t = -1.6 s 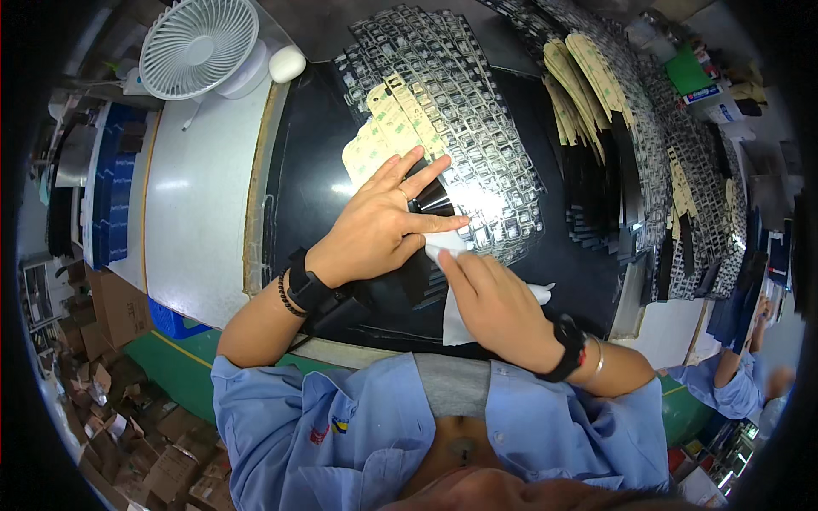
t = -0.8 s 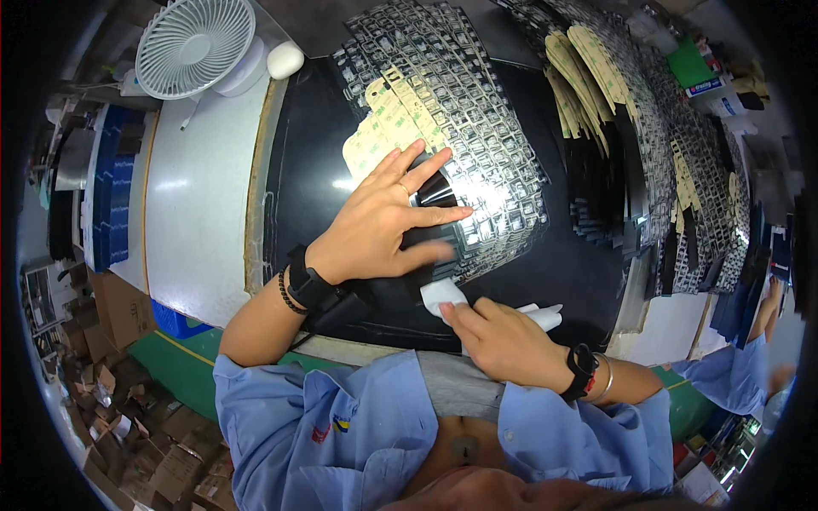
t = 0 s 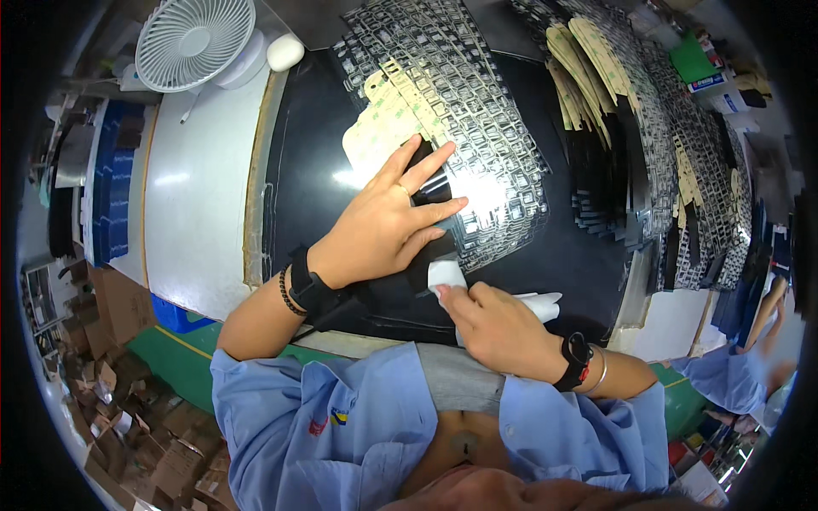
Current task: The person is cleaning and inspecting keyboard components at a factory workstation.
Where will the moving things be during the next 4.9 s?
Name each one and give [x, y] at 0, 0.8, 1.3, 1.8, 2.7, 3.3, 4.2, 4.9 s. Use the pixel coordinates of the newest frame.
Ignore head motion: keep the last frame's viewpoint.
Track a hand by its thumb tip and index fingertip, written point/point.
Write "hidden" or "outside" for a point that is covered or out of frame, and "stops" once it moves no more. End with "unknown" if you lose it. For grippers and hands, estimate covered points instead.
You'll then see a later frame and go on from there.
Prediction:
white wiping cloth: [450, 278] [448, 250] [441, 309] [454, 324] [464, 317] [460, 293] [477, 263] [455, 259]
left hand: [435, 241]/[468, 208] [429, 229]/[462, 208] [437, 240]/[461, 212] [434, 249]/[460, 211] [430, 247]/[464, 205] [429, 242]/[462, 204] [431, 220]/[456, 199] [432, 212]/[457, 194]
right hand: [459, 326]/[450, 298] [460, 298]/[442, 265] [463, 343]/[437, 322] [474, 353]/[446, 332] [481, 355]/[447, 336] [464, 338]/[438, 310] [483, 282]/[451, 247] [457, 295]/[437, 262]

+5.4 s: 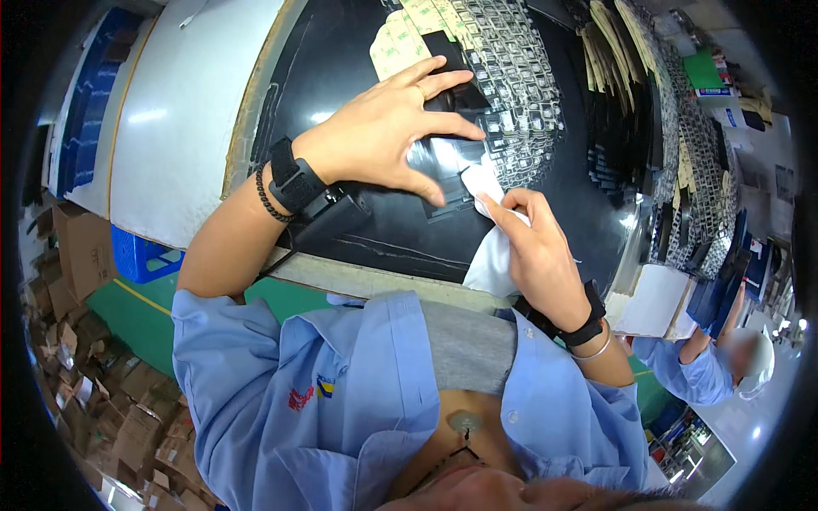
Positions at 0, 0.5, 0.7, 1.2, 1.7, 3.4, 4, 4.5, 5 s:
white wiping cloth: [488, 236] [454, 234] [451, 220] [486, 160] [314, 61] [314, 61] [329, 86] [184, 34] [184, 34]
stack of keyboard membrane sheets: [479, 64] [479, 64] [479, 64] [479, 64] [456, 35] [422, 230] [445, 263] [360, 130] [355, 167]
left hand: [437, 174]/[472, 134] [430, 176]/[478, 134] [432, 170]/[479, 135] [418, 207]/[467, 129] [405, 109]/[460, 84] [132, 223]/[186, 162] [261, 87]/[279, 67] [281, 209]/[212, 170] [259, 222]/[228, 195]
right hand: [507, 239]/[482, 202] [467, 238]/[443, 201] [454, 259]/[443, 226] [527, 185]/[498, 130] [455, 23]/outside [498, 174]/[486, 147] [533, 211]/[484, 195] [459, 110]/[446, 65] [439, 158]/[444, 101]

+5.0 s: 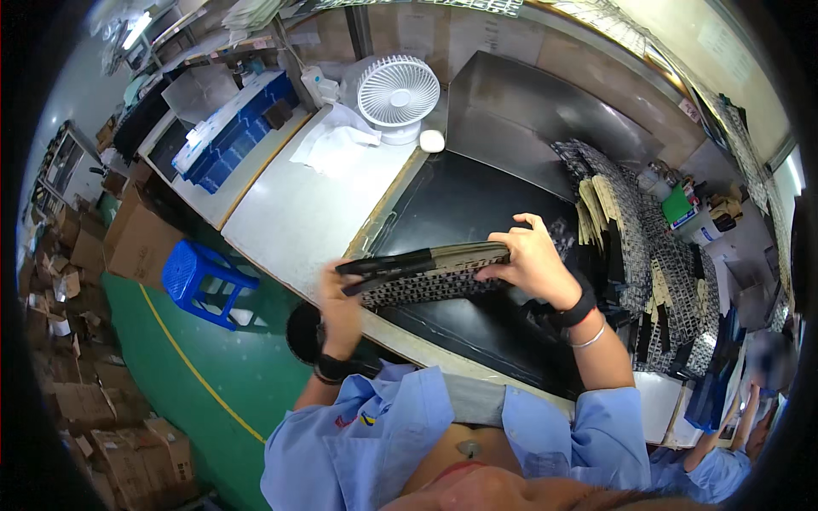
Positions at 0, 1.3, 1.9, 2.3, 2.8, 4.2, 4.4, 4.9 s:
stack of keyboard membrane sheets: [435, 272] [503, 207] stops
left hand: [363, 286]/[349, 262] [472, 261]/[475, 265] stops
right hand: [481, 278]/[488, 246] [478, 274]/[467, 247] [488, 260]/[467, 246] [479, 277]/[467, 249] stops

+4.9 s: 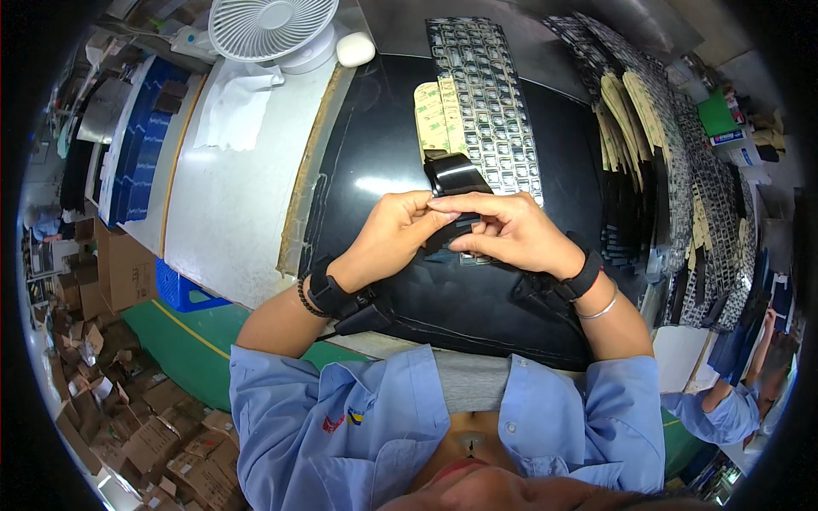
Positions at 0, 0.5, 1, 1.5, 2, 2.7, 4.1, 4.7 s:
stack of keyboard membrane sheets: [479, 128] [480, 128] [479, 127] [478, 128] [478, 128] [476, 140] [664, 147] [674, 178]
stack of keyboard membrane sheets: [707, 211] [707, 211] [707, 211] [707, 211] [707, 211] [707, 211] [707, 211] [684, 208]
left hand: [449, 213]/[457, 216] [451, 217]/[460, 215] [453, 221]/[462, 217] [451, 217]/[463, 215] [452, 214]/[461, 219] [434, 168]/[452, 175] [620, 185]/[631, 157] [613, 179]/[623, 150]
right hand: [461, 235]/[436, 205] [461, 240]/[436, 204] [462, 242]/[438, 210] [461, 237]/[438, 210] [466, 230]/[441, 209] [467, 278]/[430, 233] [667, 134]/[663, 125] [697, 155]/[704, 171]

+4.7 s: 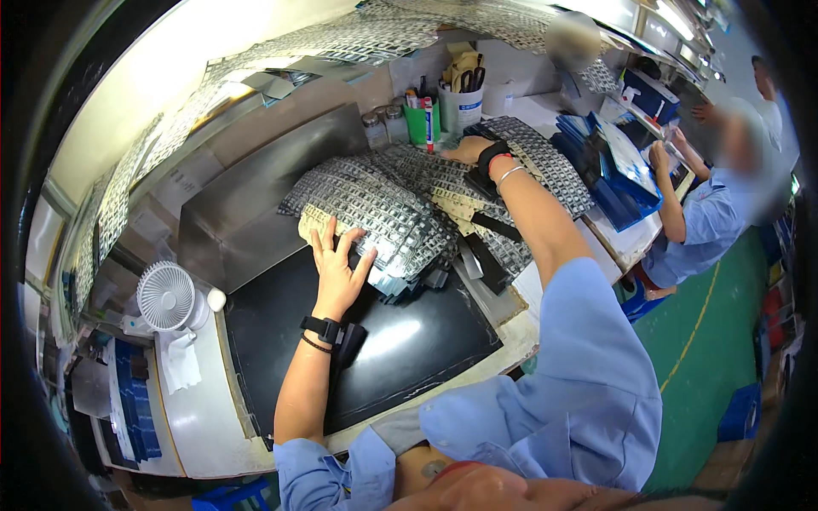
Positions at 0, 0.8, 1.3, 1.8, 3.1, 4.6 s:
stack of keyboard membrane sheets: [467, 198] [468, 204] [464, 174] [402, 220] [337, 392] [294, 302]
left hand: [372, 254]/[361, 234] [370, 249]/[360, 228] [370, 252]/[359, 231] [397, 355]/[360, 315] [311, 434]/[286, 427] [316, 359]/[323, 361]
right hand: [442, 160]/[467, 156] [447, 185]/[462, 180] [471, 166]/[482, 142] [422, 213]/[418, 162] [379, 362]/[363, 341] [319, 363]/[293, 341]

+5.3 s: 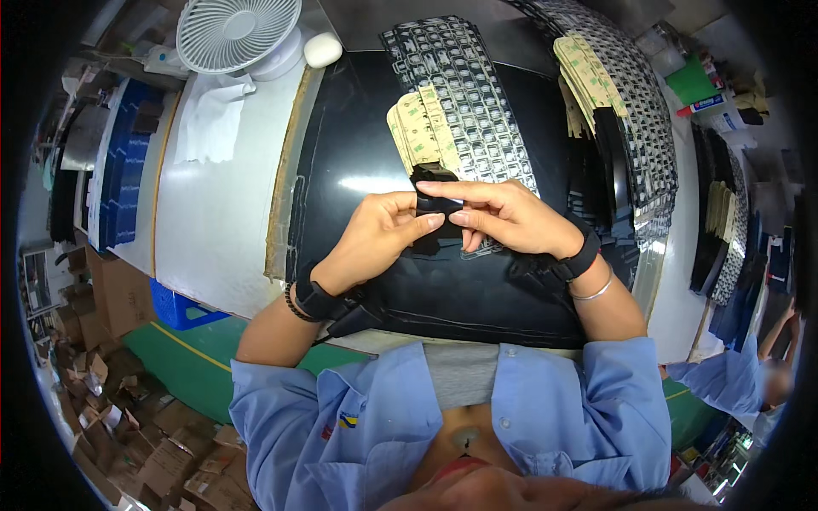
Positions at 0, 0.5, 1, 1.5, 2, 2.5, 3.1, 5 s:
stack of keyboard membrane sheets: [458, 128] [458, 128] [456, 126] [458, 126] [458, 127] [463, 125] [458, 119] [633, 135]
right hand: [457, 220]/[424, 185] [456, 242]/[426, 210] [453, 221]/[421, 200] [454, 243]/[419, 201] [456, 233]/[422, 199] [456, 228]/[422, 197] [441, 234]/[414, 157] unknown

